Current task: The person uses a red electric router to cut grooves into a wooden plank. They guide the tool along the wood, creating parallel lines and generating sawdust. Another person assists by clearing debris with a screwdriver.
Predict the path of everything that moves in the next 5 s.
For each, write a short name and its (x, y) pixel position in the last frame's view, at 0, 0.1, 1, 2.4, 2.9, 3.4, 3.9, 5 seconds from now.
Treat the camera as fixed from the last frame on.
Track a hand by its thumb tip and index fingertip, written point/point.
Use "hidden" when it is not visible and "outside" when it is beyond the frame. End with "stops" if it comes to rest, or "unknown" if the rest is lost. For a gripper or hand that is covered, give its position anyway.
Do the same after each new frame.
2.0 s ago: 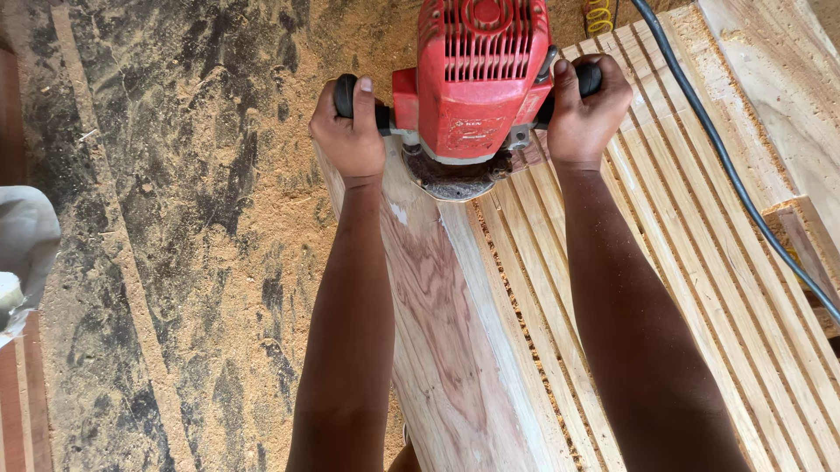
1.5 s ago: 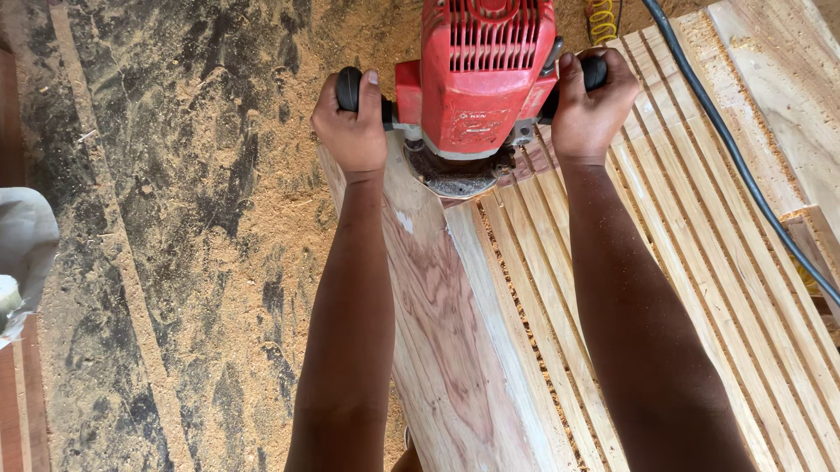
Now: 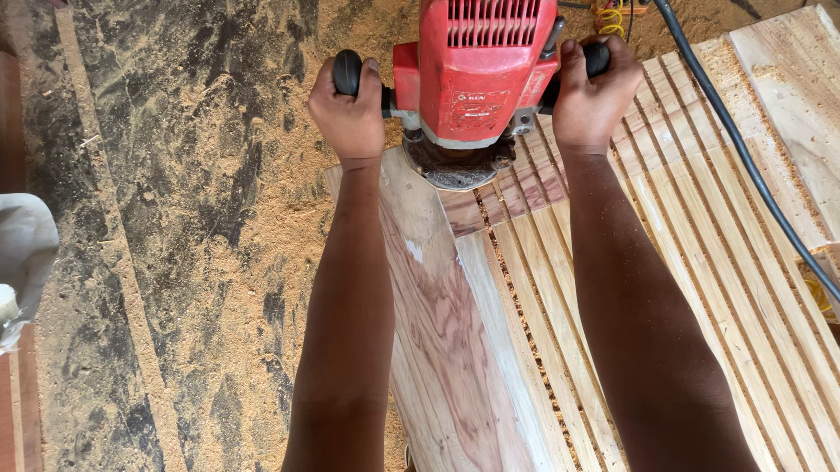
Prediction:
red electric router: (475, 73) (475, 70) (472, 61) (481, 78) (480, 79) (479, 82) (476, 82) (502, 140)
left hand: (367, 64)/(370, 79) (368, 63)/(369, 76) (366, 53)/(365, 61) (369, 66)/(371, 90) (368, 70)/(369, 94) (371, 76)/(367, 100) (376, 77)/(372, 94) (392, 143)/(389, 161)
right hand: (571, 43)/(576, 58) (569, 40)/(574, 56) (564, 31)/(569, 44) (572, 71)/(573, 70) (570, 66)/(573, 70) (563, 78)/(568, 71) (568, 85)/(571, 76) (597, 149)/(594, 144)

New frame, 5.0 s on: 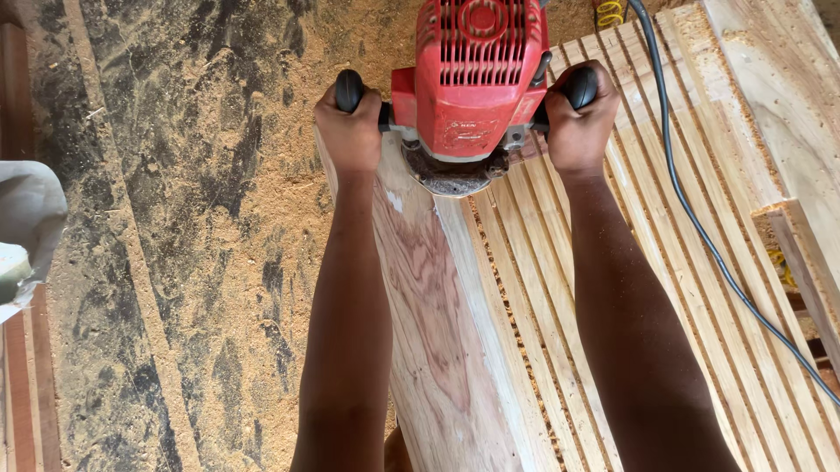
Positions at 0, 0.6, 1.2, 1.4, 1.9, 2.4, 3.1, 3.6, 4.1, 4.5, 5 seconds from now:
red electric router: (472, 92) (485, 126) (507, 188) (516, 216) (537, 277) (538, 289) (571, 381) (585, 416) outside outside outside
left hand: (370, 94)/(367, 111) (381, 127)/(377, 143) (401, 188)/(401, 198) (409, 212)/(408, 223) (428, 273)/(425, 283) (431, 288)/(429, 297) (462, 381)/(465, 388) (471, 412)/(474, 419) outside outside outside
right hand: (561, 102)/(558, 96) (574, 134)/(570, 126) (595, 192)/(595, 186) (604, 221)/(604, 213) (624, 279)/(629, 274) (633, 294)/(636, 288) (668, 383)/(667, 374) (683, 421)/(684, 413) outside outside outside

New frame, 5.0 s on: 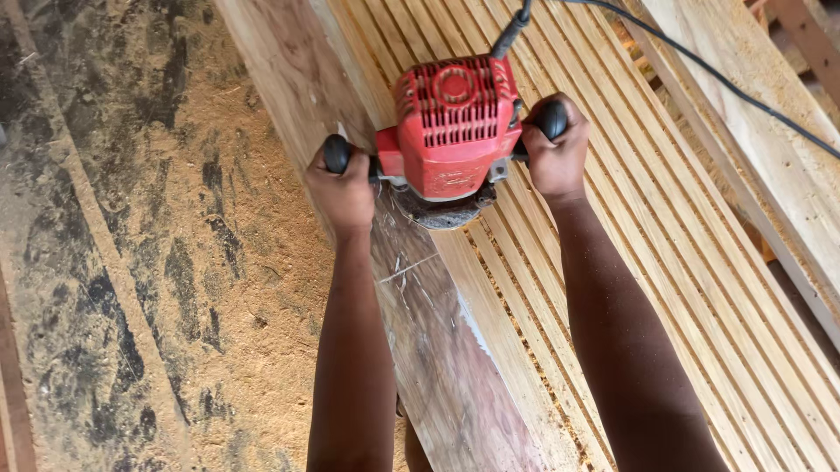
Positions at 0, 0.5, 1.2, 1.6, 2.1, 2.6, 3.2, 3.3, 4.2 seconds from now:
red electric router: (454, 139) (483, 185) (527, 266) (546, 305) (573, 349) (596, 397) (628, 450) (637, 460) outside
left hand: (358, 158)/(361, 166) (382, 200)/(379, 216) (421, 278)/(422, 292) (439, 314)/(437, 328) (463, 363)/(466, 373) (484, 407)/(487, 412) (515, 463)/outside (521, 471)/outside outside
right hand: (535, 131)/(533, 123) (563, 178)/(562, 172) (608, 257)/(608, 250) (630, 293)/(630, 288) (656, 335)/(658, 330) (683, 385)/(686, 381) (714, 434)/(718, 431) (725, 449)/(729, 446) outside

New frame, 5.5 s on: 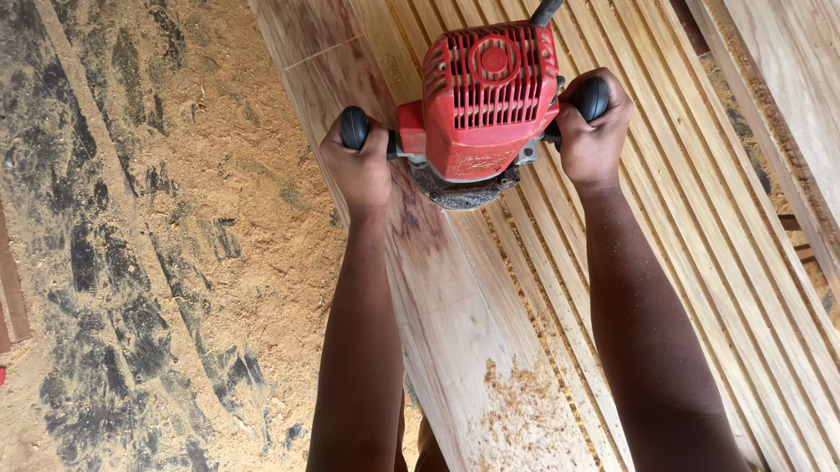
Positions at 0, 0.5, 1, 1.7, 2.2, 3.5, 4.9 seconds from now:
red electric router: (483, 115) (504, 163) (530, 214) (566, 285) (592, 336) (646, 461) outside
left hand: (377, 126)/(376, 134) (397, 172)/(399, 179) (420, 221)/(418, 232) (453, 291)/(453, 299) (477, 340)/(477, 347) (531, 464)/(532, 471) outside
right hand: (570, 109)/(570, 99) (594, 158)/(593, 145) (619, 207)/(619, 195) (654, 270)/(656, 265) (677, 317)/(681, 315) (739, 452)/(744, 448) outside

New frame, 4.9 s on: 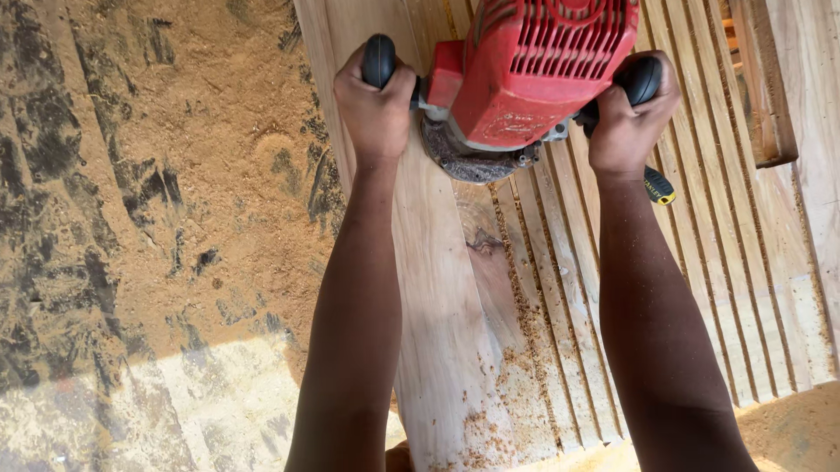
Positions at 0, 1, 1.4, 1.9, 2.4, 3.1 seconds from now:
red electric router: (530, 81) (508, 48) (506, 47) (517, 40) (518, 42) (526, 37)
black and yellow screwdriver: (655, 185) (655, 185) (655, 185) (619, 157) (545, 171) (563, 266)
left hand: (402, 69)/(392, 84) (389, 24)/(387, 31) (387, 20)/(386, 31) (387, 23)/(379, 39) (389, 22)/(381, 40) (396, 19)/(381, 28)
right hand: (613, 90)/(618, 95) (606, 43)/(614, 46) (601, 38)/(606, 37) (624, 166)/(637, 154) (558, 185)/(564, 180) (609, 273)/(583, 245)

